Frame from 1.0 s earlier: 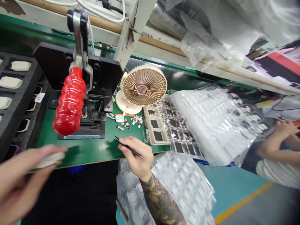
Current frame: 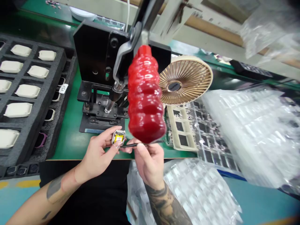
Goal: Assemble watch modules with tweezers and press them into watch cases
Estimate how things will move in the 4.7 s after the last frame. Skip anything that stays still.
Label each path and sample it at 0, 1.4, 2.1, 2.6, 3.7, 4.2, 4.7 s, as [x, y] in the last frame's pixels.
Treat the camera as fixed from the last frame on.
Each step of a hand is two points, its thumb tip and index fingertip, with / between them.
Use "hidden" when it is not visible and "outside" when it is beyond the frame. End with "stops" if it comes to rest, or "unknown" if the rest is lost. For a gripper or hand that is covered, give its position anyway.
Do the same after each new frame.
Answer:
black tweezers: [133, 145] [132, 135] stops
cream watch case: [119, 137] [119, 142] [120, 141] [120, 141] [116, 148] hidden hidden
left hand: [121, 142]/[122, 128] [122, 144]/[119, 134] [121, 143]/[118, 132] [121, 144]/[119, 137] [124, 148]/[122, 152] unknown
right hand: [139, 144]/[136, 142] [181, 123]/[173, 118] [187, 115]/[178, 112] [189, 115]/[186, 113] [121, 155]/[118, 145] [168, 182]/[167, 173] [192, 198]/[189, 185]

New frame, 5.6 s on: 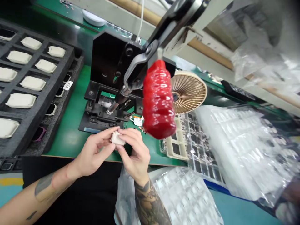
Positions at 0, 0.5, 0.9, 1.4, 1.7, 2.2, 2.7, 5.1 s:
black tweezers: [129, 139] [129, 139] [129, 139] [129, 139] [129, 139] hidden hidden [136, 153]
red-handled press lever: [158, 100] [158, 100] [158, 100] [158, 100] [151, 104] outside stops
cream watch case: [117, 139] [119, 143] [118, 144] [110, 136] [100, 143] [89, 155] [92, 132] hidden
cream watch case: hidden hidden hidden hidden hidden [100, 114] [114, 127] hidden
cream watch back cover: [119, 137] [119, 141] [118, 142] [110, 135] [100, 142] [89, 154] [93, 132] hidden
left hand: [116, 144]/[120, 128] [117, 142]/[122, 138] [114, 144]/[119, 141] [108, 133]/[111, 129] [106, 150]/[102, 134] [89, 156]/[94, 144] [91, 137]/[98, 124] unknown
right hand: [117, 145]/[119, 137] [124, 144]/[122, 139] [122, 144]/[120, 143] [118, 139]/[119, 135] unknown

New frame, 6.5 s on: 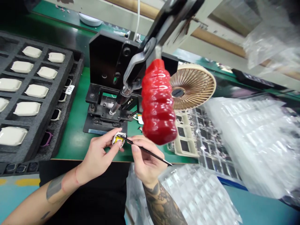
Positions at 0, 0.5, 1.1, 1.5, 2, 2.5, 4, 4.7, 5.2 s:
black tweezers: [145, 151] [149, 152] [151, 146] [216, 181] [161, 149] [134, 133] stops
cream watch case: [119, 139] [120, 138] [116, 136] [114, 136] [115, 141] [116, 140] [118, 147] [118, 144] [118, 141]
left hand: [122, 142]/[123, 129] [122, 142]/[123, 129] [120, 139]/[119, 126] [118, 137]/[115, 125] [119, 141]/[116, 135] [120, 143]/[116, 134] [124, 147]/[117, 155] unknown
right hand: [132, 145]/[133, 143] [134, 145]/[134, 143] [143, 144]/[144, 140] [214, 187]/[200, 183] [160, 151]/[155, 147] [191, 123]/[182, 120] [124, 153]/[122, 143] [177, 185]/[177, 177] [193, 186]/[192, 177]

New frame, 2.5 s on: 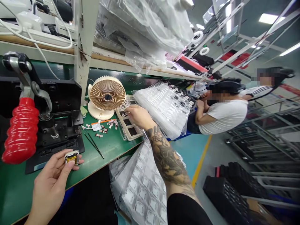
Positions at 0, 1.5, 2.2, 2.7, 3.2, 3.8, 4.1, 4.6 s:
cream watch case: [72, 158] [74, 164] [73, 161] [72, 158] [72, 155] [75, 156] [66, 164] [42, 176]
cream watch back cover: hidden hidden hidden [148, 156] [81, 153] [74, 154] [66, 162] [42, 176]
left hand: [74, 159]/[71, 152] [80, 160]/[75, 173] unknown
right hand: [128, 113]/[124, 114] [81, 166]/[74, 158] [141, 163]/[140, 156] [146, 156]/[144, 150] [85, 157]/[81, 149] [80, 154]/[76, 151] [74, 153]/[71, 150] unknown

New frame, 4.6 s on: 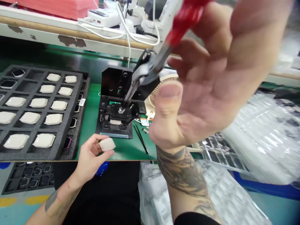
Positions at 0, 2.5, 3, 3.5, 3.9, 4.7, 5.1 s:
black tweezers: [141, 139] [141, 139] [159, 150] [177, 150] [160, 152] [159, 155] [155, 151]
red-handled press lever: [188, 18] [146, 103] stops
right hand: [169, 85]/[207, 21] [140, 138]/[139, 130] [157, 150]/[155, 145] [169, 147]/[169, 140] [149, 148]/[147, 143] [149, 151]/[148, 147] [144, 148]/[144, 143]

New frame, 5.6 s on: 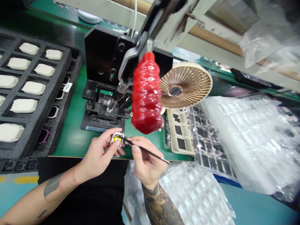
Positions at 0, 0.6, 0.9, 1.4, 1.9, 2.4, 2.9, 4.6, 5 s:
black tweezers: [143, 149] [147, 143] [162, 151] [163, 158] [210, 167] [133, 139] stops
cream watch case: [117, 139] [117, 137] [117, 137] [115, 135] [118, 143] [113, 139] [117, 144] [109, 139] [114, 135]
cream watch back cover: hidden hidden hidden hidden hidden hidden hidden [181, 183] [156, 156]
left hand: [120, 142]/[122, 130] [117, 136]/[119, 127] [112, 132]/[118, 127] [115, 133]/[117, 126] [121, 143]/[119, 140] [115, 143]/[113, 134] [119, 146]/[119, 144] [113, 141]/[110, 126] [118, 139]/[113, 126]
right hand: [133, 144]/[132, 140] [141, 143]/[139, 139] [155, 149]/[155, 145] [164, 160]/[161, 159] [198, 151]/[198, 145] [184, 123]/[177, 121] [186, 118]/[180, 115] [180, 186]/[178, 175] [156, 160]/[164, 155]

